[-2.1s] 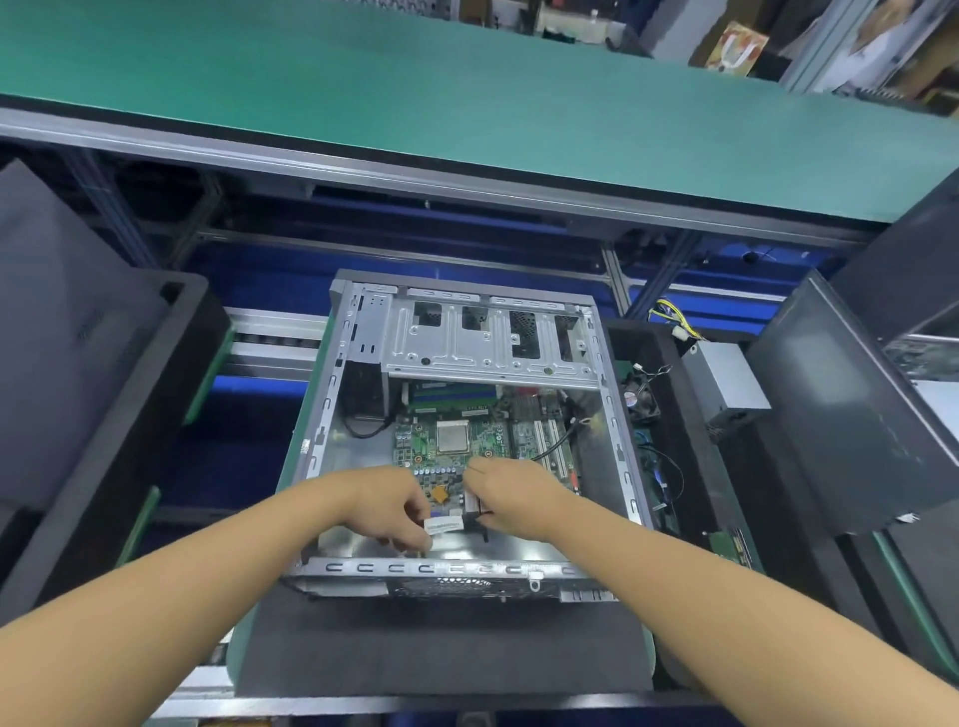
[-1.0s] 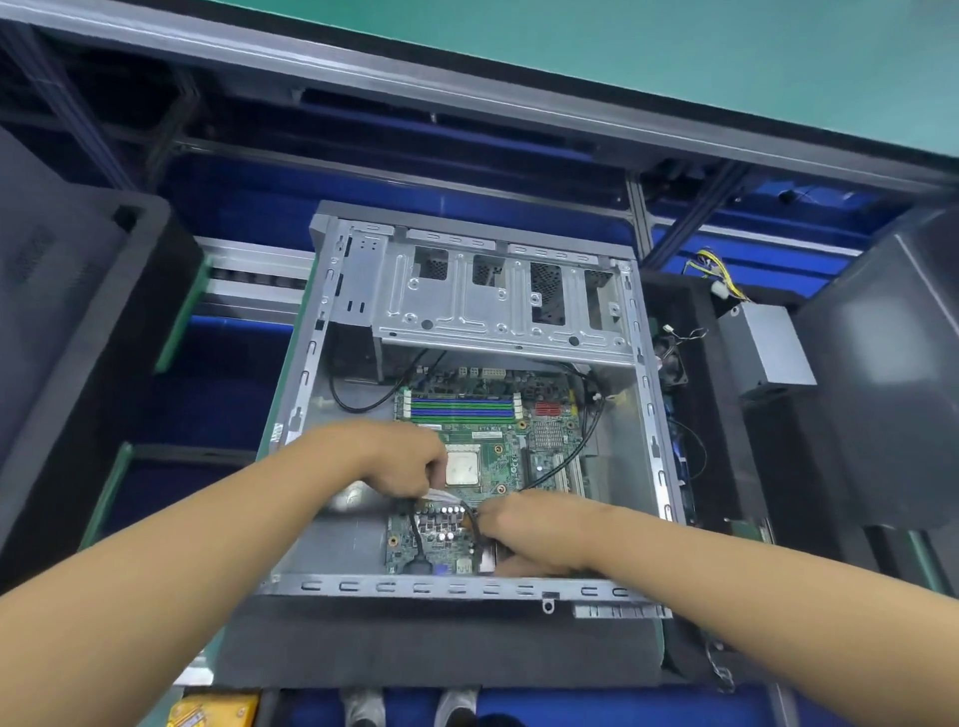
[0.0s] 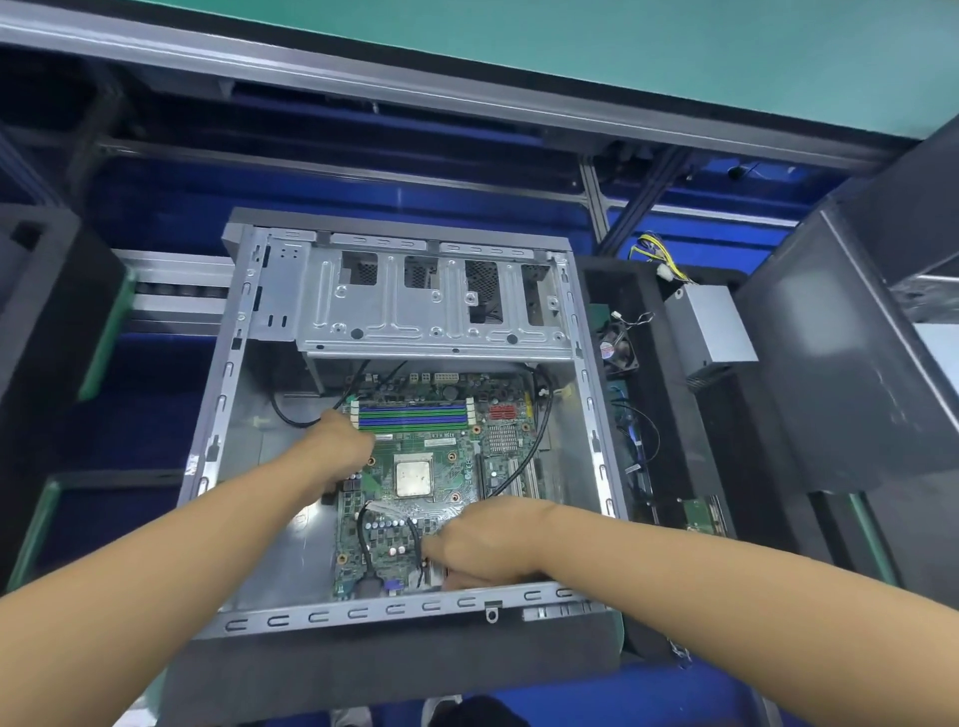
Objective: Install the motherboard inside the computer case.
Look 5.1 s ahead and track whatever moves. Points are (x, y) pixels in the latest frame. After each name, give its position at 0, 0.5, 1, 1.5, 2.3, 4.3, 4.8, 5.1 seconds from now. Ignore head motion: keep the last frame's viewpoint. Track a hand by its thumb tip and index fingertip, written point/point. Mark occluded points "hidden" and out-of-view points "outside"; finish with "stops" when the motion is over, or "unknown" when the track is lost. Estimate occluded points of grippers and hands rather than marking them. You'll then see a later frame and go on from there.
green motherboard: (437, 480) (443, 488) (452, 483) (456, 487) (463, 493) (452, 490) stops
left hand: (365, 434)/(335, 422) (519, 393)/(512, 408) (527, 390)/(520, 406) (542, 392)/(557, 396) (519, 383)/(529, 385) unknown
right hand: (441, 567)/(452, 544) (446, 568)/(447, 540) (453, 553)/(433, 528) (453, 556)/(435, 529) (455, 556)/(413, 552) (462, 566)/(422, 559) (461, 567)/(414, 558) (461, 576)/(419, 556)

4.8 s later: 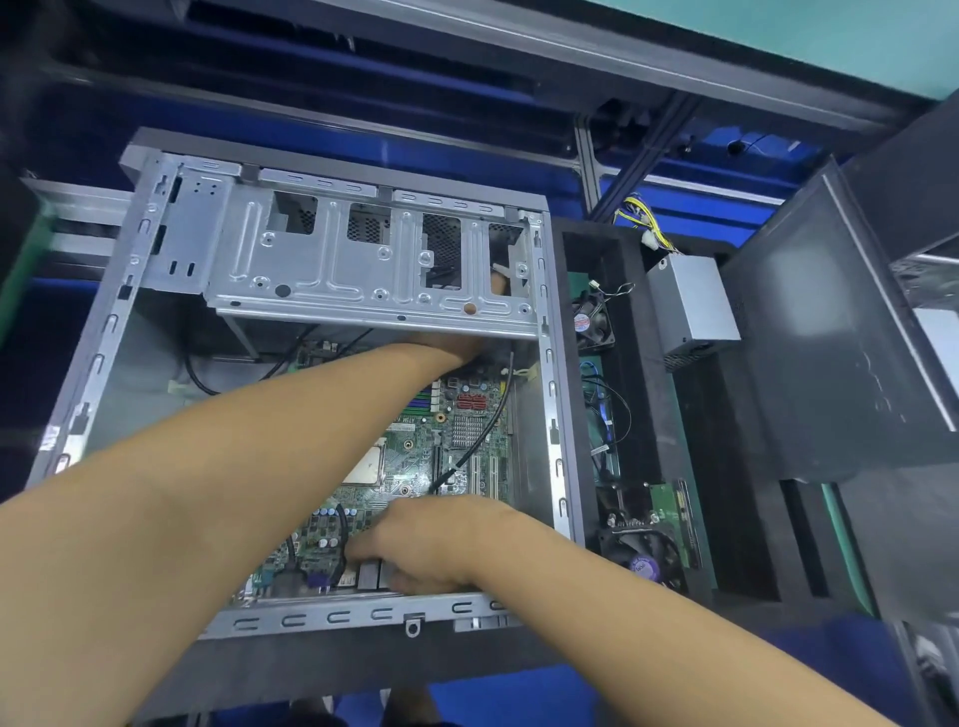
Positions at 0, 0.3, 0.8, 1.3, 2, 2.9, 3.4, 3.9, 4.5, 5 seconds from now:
right hand: (396, 549)/(347, 538) (396, 559)/(352, 536) (402, 557)/(360, 546) (411, 548)/(364, 550) (408, 551)/(362, 558) (422, 546)/(376, 544) (414, 547)/(376, 539) (419, 546)/(388, 542) (420, 525)/(388, 549) (344, 524)/(349, 513)

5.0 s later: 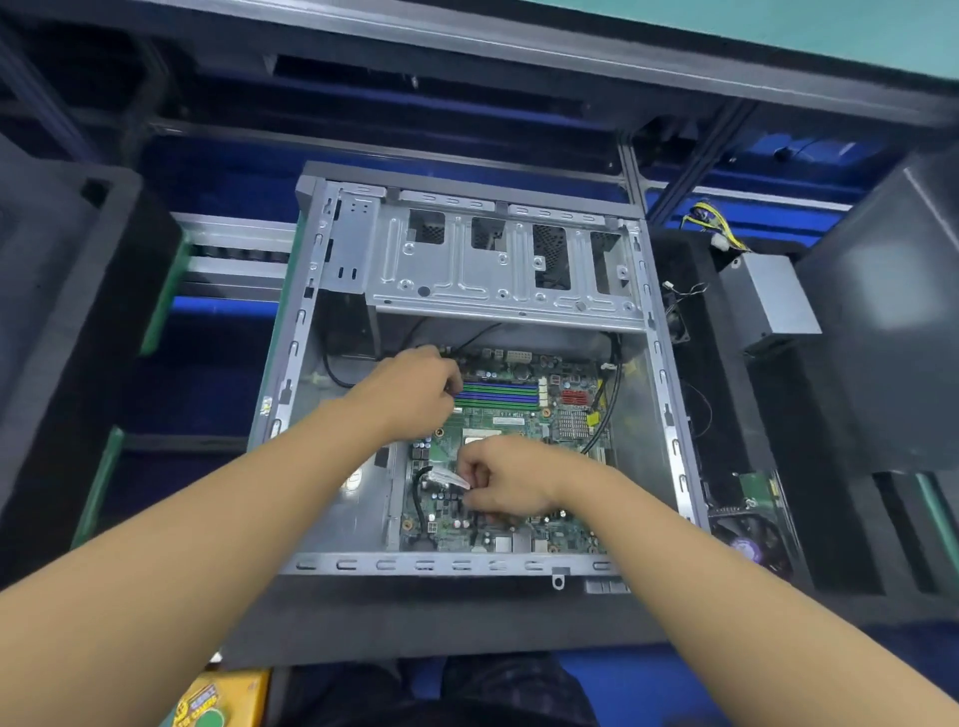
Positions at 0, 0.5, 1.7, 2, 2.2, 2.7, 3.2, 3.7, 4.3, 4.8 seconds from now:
green motherboard: (502, 433) (506, 440) (506, 440) (504, 456) (494, 451) (497, 453) (498, 452) (495, 447) (486, 408) (486, 408)
left hand: (443, 391)/(459, 390) (442, 460)/(432, 475) (491, 381)/(496, 385) (498, 378)/(493, 389) (490, 356)/(463, 358) (500, 341)/(464, 379) (486, 348)/(459, 366) (480, 353)/(470, 363) (178, 440)/(206, 364) outside
right hand: (468, 496)/(473, 486) (455, 504)/(452, 488) (495, 459)/(495, 435) (581, 466)/(567, 455) (570, 487)/(571, 490) (531, 508)/(545, 498) (541, 500)/(564, 510) (530, 462)/(521, 463) (275, 437)/(208, 410) outside

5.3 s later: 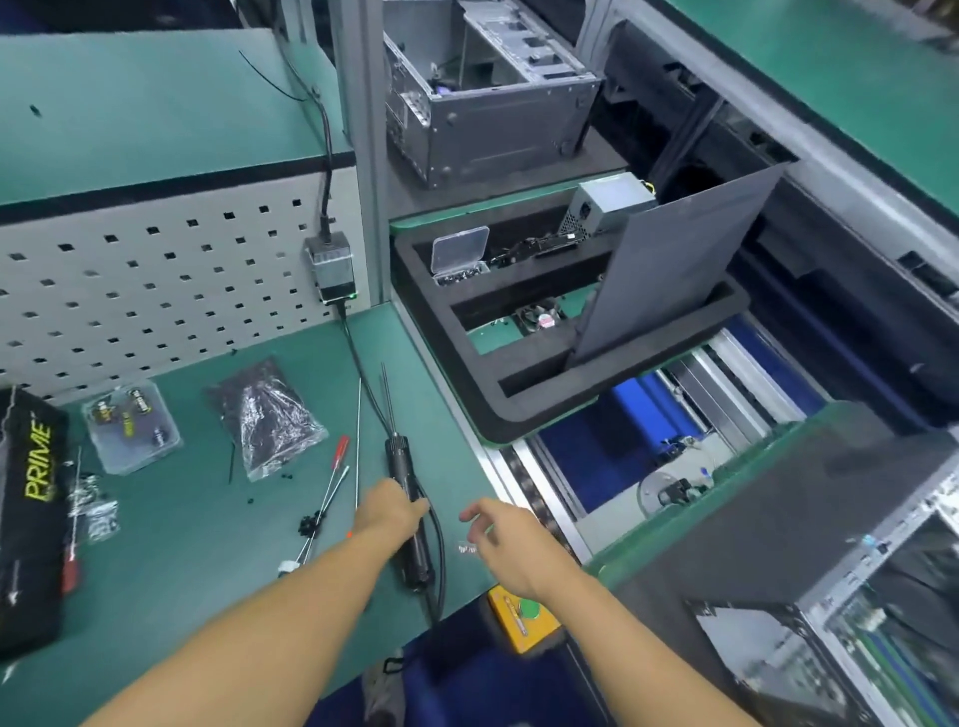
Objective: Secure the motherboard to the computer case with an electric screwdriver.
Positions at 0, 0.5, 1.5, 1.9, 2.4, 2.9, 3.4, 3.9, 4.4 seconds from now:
black corded electric screwdriver: (408, 510) (453, 465) (876, 599) outside hidden hidden hidden hidden hidden
left hand: (426, 501)/(402, 507) (474, 451)/(448, 445) outside/(935, 618) outside outside outside outside outside outside
right hand: (479, 524)/(461, 519) (548, 525)/(526, 532) (877, 585)/(944, 485) outside unknown

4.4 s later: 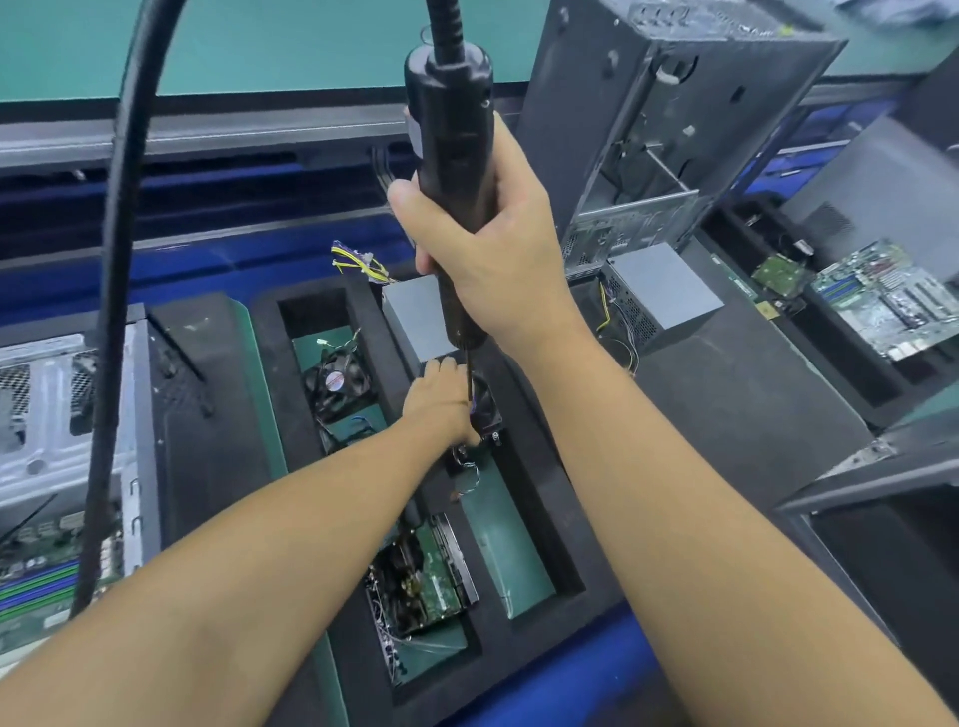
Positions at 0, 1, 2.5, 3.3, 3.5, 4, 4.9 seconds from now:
black corded electric screwdriver: (457, 195) (494, 292) (456, 304) (446, 436) (466, 433) (485, 442) (481, 443)
black CPU cooler fan with purple label: (477, 408) (460, 431) stops
small green expansion card: (429, 577) (450, 597) (534, 528) (501, 554) stops
left hand: (477, 440)/(459, 386) (471, 641)/(447, 500) (525, 528)/(502, 498) (391, 580)/(393, 597) (388, 596)/(397, 599) (396, 593)/(406, 596) (396, 615)/(408, 618)
right hand: (407, 198)/(433, 183) (439, 280)/(459, 255) (411, 318)/(426, 292) (394, 438)/(428, 423) (416, 440)/(450, 433) (438, 444)/(462, 435) (435, 444)/(459, 434)

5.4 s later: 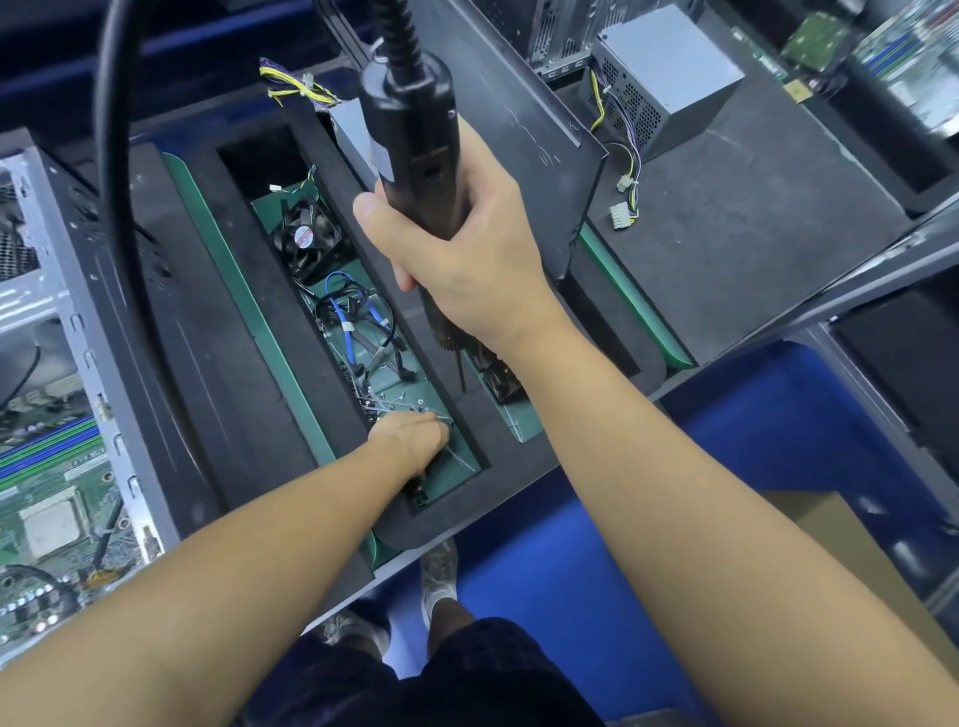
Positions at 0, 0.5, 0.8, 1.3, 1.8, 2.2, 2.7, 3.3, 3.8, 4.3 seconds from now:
black corded electric screwdriver: (427, 202) (405, 179) outside hidden hidden hidden hidden hidden hidden outside
left hand: (406, 452)/(418, 452) (436, 429)/(435, 425) (396, 353)/(388, 349) outside outside outside outside outside outside outside
right hand: (371, 207)/(397, 190) (339, 189)/(369, 169) outside unknown

